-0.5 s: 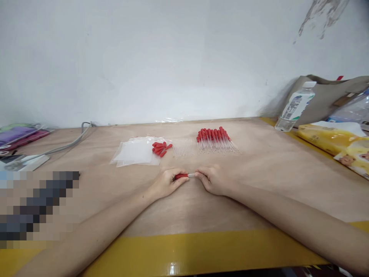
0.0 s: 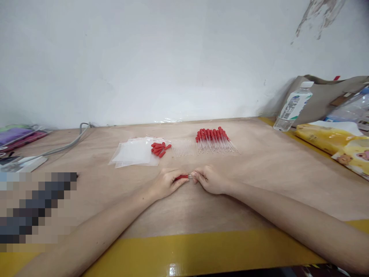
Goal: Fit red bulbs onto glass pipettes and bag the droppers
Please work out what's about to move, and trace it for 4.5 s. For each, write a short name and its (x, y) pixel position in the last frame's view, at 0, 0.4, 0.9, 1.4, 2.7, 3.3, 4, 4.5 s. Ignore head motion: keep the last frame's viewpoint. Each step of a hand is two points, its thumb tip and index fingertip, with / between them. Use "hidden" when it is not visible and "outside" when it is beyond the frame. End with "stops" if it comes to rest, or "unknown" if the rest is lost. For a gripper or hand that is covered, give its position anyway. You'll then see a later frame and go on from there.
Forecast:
glass dropper with red bulb: (190, 177) (191, 171) (195, 144) stops
red rubber bulb: hidden hidden hidden (159, 153) (173, 162) (179, 166) (182, 174) (179, 170)
clear glass pipette: hidden hidden hidden hidden (199, 161) (193, 166) (194, 171) (193, 170)
left hand: (188, 179)/(189, 178) (179, 169)/(179, 155) (180, 171)/(181, 167) (169, 160)/(169, 160) (173, 162)/(174, 162) (183, 170)/(185, 168) (186, 175)/(187, 176) (184, 174)/(185, 171)
right hand: (193, 174)/(196, 184) (197, 174)/(197, 182) (195, 142)/(198, 146) (192, 146)/(194, 148) (204, 161)/(204, 164) (199, 169)/(194, 169) (199, 171)/(193, 173) (200, 171)/(196, 171)

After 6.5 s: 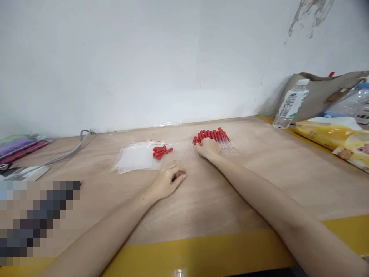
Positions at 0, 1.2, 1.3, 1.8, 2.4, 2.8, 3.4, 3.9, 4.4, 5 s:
red rubber bulb: hidden (170, 150) (169, 148) (175, 158) (182, 169) (182, 168) (184, 174) (184, 174) (183, 174) (195, 138)
clear glass pipette: hidden (202, 170) (202, 172) (202, 170) (196, 169) (196, 171) (197, 172) (198, 171) (196, 173) (200, 147)
left hand: (184, 175)/(186, 173) (171, 149)/(170, 147) (172, 148)/(170, 146) (179, 159)/(177, 158) (186, 172)/(182, 168) (187, 172)/(187, 172) (189, 177)/(190, 177) (189, 178)/(189, 174) (189, 177)/(190, 174) (184, 174)/(186, 174)
right hand: (198, 143)/(201, 147) (199, 173)/(207, 168) (199, 176)/(208, 172) (205, 170)/(209, 174) (201, 170)/(198, 171) (199, 173)/(196, 174) (200, 171)/(197, 173) (203, 171)/(202, 173) (199, 173)/(197, 174) (200, 144)/(202, 150)

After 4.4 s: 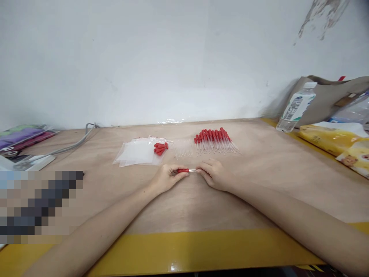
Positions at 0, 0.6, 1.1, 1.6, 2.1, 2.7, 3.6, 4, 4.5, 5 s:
red rubber bulb: (183, 171) (197, 136) (198, 135) hidden hidden hidden hidden hidden hidden hidden
clear glass pipette: (195, 171) (201, 146) (200, 147) hidden hidden hidden hidden hidden hidden hidden
red rubber bulb: hidden hidden hidden hidden hidden (165, 143) (169, 135) (180, 160) (184, 165) (184, 168)
clear glass pipette: hidden hidden hidden (192, 150) (210, 162) (200, 159) (203, 156) (200, 157) (196, 163) (195, 168)
left hand: (188, 174)/(189, 171) (183, 171)/(185, 171) (183, 172)/(185, 171) (183, 172)/(185, 170) (178, 165)/(178, 162) (168, 142)/(161, 141) (170, 132)/(167, 137) (180, 159)/(180, 157) (187, 168)/(184, 162) (188, 169)/(189, 169)
right hand: (199, 171)/(196, 172) (201, 143)/(203, 149) (199, 140)/(202, 144) (193, 148)/(192, 148) (211, 164)/(209, 164) (206, 161)/(208, 164) (207, 157)/(208, 159) (207, 158)/(202, 158) (201, 167)/(200, 167) (200, 170)/(198, 172)

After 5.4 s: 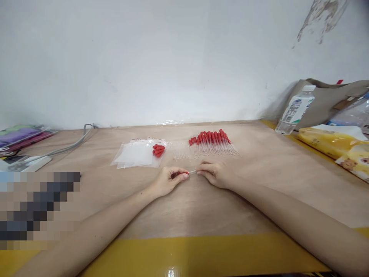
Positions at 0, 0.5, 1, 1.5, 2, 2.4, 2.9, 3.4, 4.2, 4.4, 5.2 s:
red rubber bulb: (184, 174) (183, 176) (182, 173) (200, 139) (195, 138) hidden hidden hidden hidden hidden hidden
clear glass pipette: (195, 172) (196, 175) (193, 173) (203, 150) (198, 148) hidden hidden hidden hidden hidden hidden
red rubber bulb: hidden hidden hidden hidden hidden hidden hidden (156, 149) (181, 172) (181, 169) (185, 176)
clear glass pipette: hidden hidden hidden hidden hidden hidden (188, 156) (202, 167) (203, 159) (199, 164) (197, 175)
left hand: (188, 176)/(189, 176) (189, 178)/(191, 177) (187, 176)/(190, 173) (182, 172)/(185, 172) (181, 172)/(184, 172) (181, 173)/(184, 171) (174, 164)/(174, 165) (159, 150)/(162, 148) (185, 174)/(188, 171) (185, 169)/(187, 169) (189, 177)/(190, 178)
right hand: (200, 171)/(196, 174) (198, 174)/(197, 177) (195, 172)/(200, 181) (199, 147)/(204, 152) (196, 144)/(198, 147) (195, 159)/(198, 159) (187, 163)/(193, 166) (202, 170)/(207, 167) (207, 163)/(204, 161) (203, 168)/(200, 167) (201, 174)/(195, 176)

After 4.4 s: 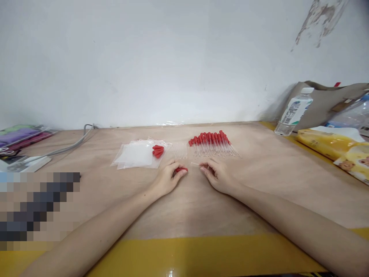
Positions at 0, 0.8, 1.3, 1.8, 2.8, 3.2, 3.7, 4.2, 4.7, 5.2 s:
red rubber bulb: (182, 169) (185, 176) (184, 177) (184, 178) (195, 138) hidden hidden hidden hidden hidden
clear glass pipette: (199, 165) (197, 176) (197, 175) (196, 178) (198, 148) hidden hidden hidden hidden hidden
red rubber bulb: hidden hidden hidden hidden hidden hidden hidden (153, 146) (173, 157) (179, 167)
clear glass pipette: hidden hidden hidden hidden hidden hidden (190, 159) (202, 171) (199, 165) (192, 167)
left hand: (186, 169)/(187, 170) (189, 178)/(190, 179) (191, 180)/(190, 179) (191, 181)/(191, 180) (183, 173)/(184, 173) (183, 173)/(184, 173) (182, 172)/(183, 171) (158, 147)/(155, 147) (173, 159)/(174, 157) (182, 169)/(181, 168)
right hand: (203, 168)/(200, 167) (201, 175)/(196, 177) (203, 175)/(196, 175) (198, 177)/(201, 182) (196, 144)/(199, 150) (189, 143)/(192, 146) (191, 160)/(195, 161) (200, 174)/(205, 174) (203, 166)/(205, 170) (197, 169)/(195, 168)

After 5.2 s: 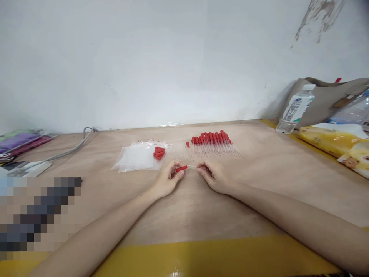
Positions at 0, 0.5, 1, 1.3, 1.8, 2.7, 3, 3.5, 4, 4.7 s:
red rubber bulb: (182, 168) (183, 170) (183, 174) (182, 169) (184, 173) (187, 172) (206, 133) (199, 138) hidden hidden
clear glass pipette: (195, 168) (195, 172) (196, 172) (197, 169) (197, 172) (198, 174) (210, 143) (202, 148) hidden hidden
left hand: (184, 171)/(183, 169) (187, 173)/(187, 173) (189, 176)/(188, 176) (186, 173)/(187, 169) (189, 177)/(190, 174) (188, 176)/(188, 168) (186, 176)/(190, 173) (186, 176)/(191, 172) (187, 176)/(191, 173) (177, 167)/(177, 165)
right hand: (200, 170)/(198, 169) (198, 172)/(196, 175) (199, 172)/(196, 172) (202, 172)/(198, 170) (201, 173)/(198, 174) (202, 174)/(207, 182) (210, 141)/(211, 147) (200, 143)/(204, 146) (187, 147)/(191, 150) (191, 148)/(194, 152)

